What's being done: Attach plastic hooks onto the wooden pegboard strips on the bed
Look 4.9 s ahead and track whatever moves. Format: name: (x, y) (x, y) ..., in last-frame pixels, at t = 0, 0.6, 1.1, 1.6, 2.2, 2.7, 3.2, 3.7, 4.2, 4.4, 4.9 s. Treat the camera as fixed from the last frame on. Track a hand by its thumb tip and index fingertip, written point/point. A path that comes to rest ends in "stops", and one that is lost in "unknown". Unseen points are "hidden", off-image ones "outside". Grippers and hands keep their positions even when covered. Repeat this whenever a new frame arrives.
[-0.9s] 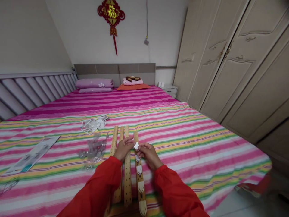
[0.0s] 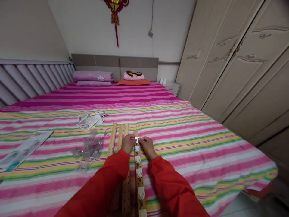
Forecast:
clear adhesive hook: hidden hidden hidden hidden hidden (86, 152) (101, 150) (129, 139) (135, 138) (135, 136) (136, 136)
left hand: (136, 140)/(136, 138) (135, 140)/(137, 140) (135, 143)/(137, 143) (135, 147)/(138, 143) (105, 148)/(109, 142) (92, 159)/(93, 159) (101, 151)/(99, 149) (123, 140)/(128, 134) (128, 136)/(132, 138) (131, 137)/(131, 135) (134, 135)/(132, 132)
right hand: (138, 138)/(140, 141) (138, 138)/(141, 141) (138, 139)/(141, 142) (138, 140)/(139, 139) (140, 138)/(141, 143) (141, 138)/(141, 142) (141, 138)/(142, 140) (133, 137)/(131, 137) (138, 134)/(138, 135) stops

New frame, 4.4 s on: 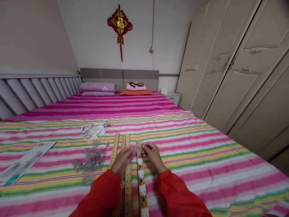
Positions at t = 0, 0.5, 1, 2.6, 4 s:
left hand: (134, 149)/(134, 147) (137, 146)/(135, 144) (138, 144)/(138, 142) (136, 146)/(140, 143) (132, 153)/(133, 147)
right hand: (142, 144)/(142, 145) (143, 145)/(140, 145) (142, 142)/(141, 138) (141, 145)/(139, 141) (143, 147)/(142, 145)

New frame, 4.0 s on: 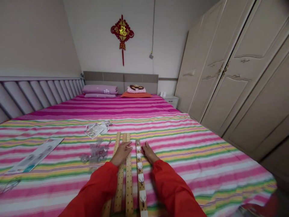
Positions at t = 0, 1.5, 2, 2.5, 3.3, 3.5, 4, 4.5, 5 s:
white plastic hook: (139, 149) (138, 149) (156, 140) (169, 138) stops
clear adhesive hook: (138, 143) (137, 143) (154, 134) (167, 133) stops
wooden pegboard strip with white hooks: (141, 176) (142, 175) (164, 164) (177, 158) stops
wooden pegboard strip: (129, 172) (129, 172) (129, 172) (129, 172) (129, 169) (131, 170) (135, 174) (135, 175) (134, 170)
clear adhesive hook: hidden hidden hidden hidden hidden hidden (81, 176) (94, 173) (115, 194)
left hand: (132, 147)/(133, 143) (75, 181)/(77, 176) unknown
right hand: (142, 143)/(141, 142) outside (180, 205)/(175, 198) (191, 190)/(187, 185) (130, 204)/(127, 210) (130, 203)/(130, 210) (140, 211)/outside (153, 212)/(150, 212) (140, 205)/(135, 209)

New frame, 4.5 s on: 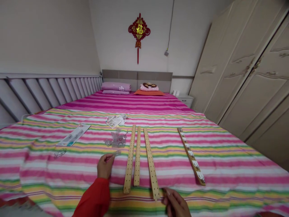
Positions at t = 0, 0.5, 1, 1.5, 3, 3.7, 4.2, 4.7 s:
wooden pegboard strip: (150, 161) (152, 154) (155, 160) (155, 160) (155, 160) (155, 160) (153, 160) (151, 156)
clear adhesive hook: (116, 154) (138, 168) (161, 202) (159, 201) (156, 188) (156, 188) (154, 189) (153, 184)
left hand: (115, 154)/(113, 155) (131, 176)/(136, 174) (155, 207)/(158, 211) (157, 190)/(156, 186) (157, 181)/(159, 191) (157, 180)/(155, 186) (156, 187)/(154, 188) (156, 182)/(153, 184)
right hand: (167, 190)/(163, 191) (159, 180)/(153, 184) (162, 185)/(154, 188) (162, 204)/(160, 199) (158, 185)/(160, 188) (155, 176)/(159, 185) (150, 177)/(155, 182) (151, 171)/(156, 178)

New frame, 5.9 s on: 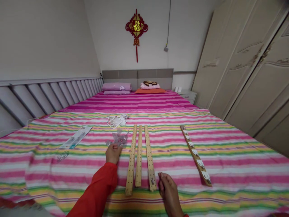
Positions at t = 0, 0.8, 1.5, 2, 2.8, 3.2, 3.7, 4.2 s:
clear adhesive hook: hidden (115, 144) (123, 149) (151, 178) (153, 175) (152, 164) stops
left hand: (122, 145)/(118, 146) (119, 145)/(118, 146) (122, 152)/(120, 154) (147, 180)/(144, 183) (151, 168)/(149, 169) (152, 157)/(151, 157) stops
right hand: (160, 173)/(161, 180) (161, 174)/(160, 180) (161, 174)/(162, 180) (162, 177)/(159, 173) (157, 174)/(158, 176) (155, 165)/(157, 171) (154, 163)/(157, 169) (154, 163)/(157, 169)

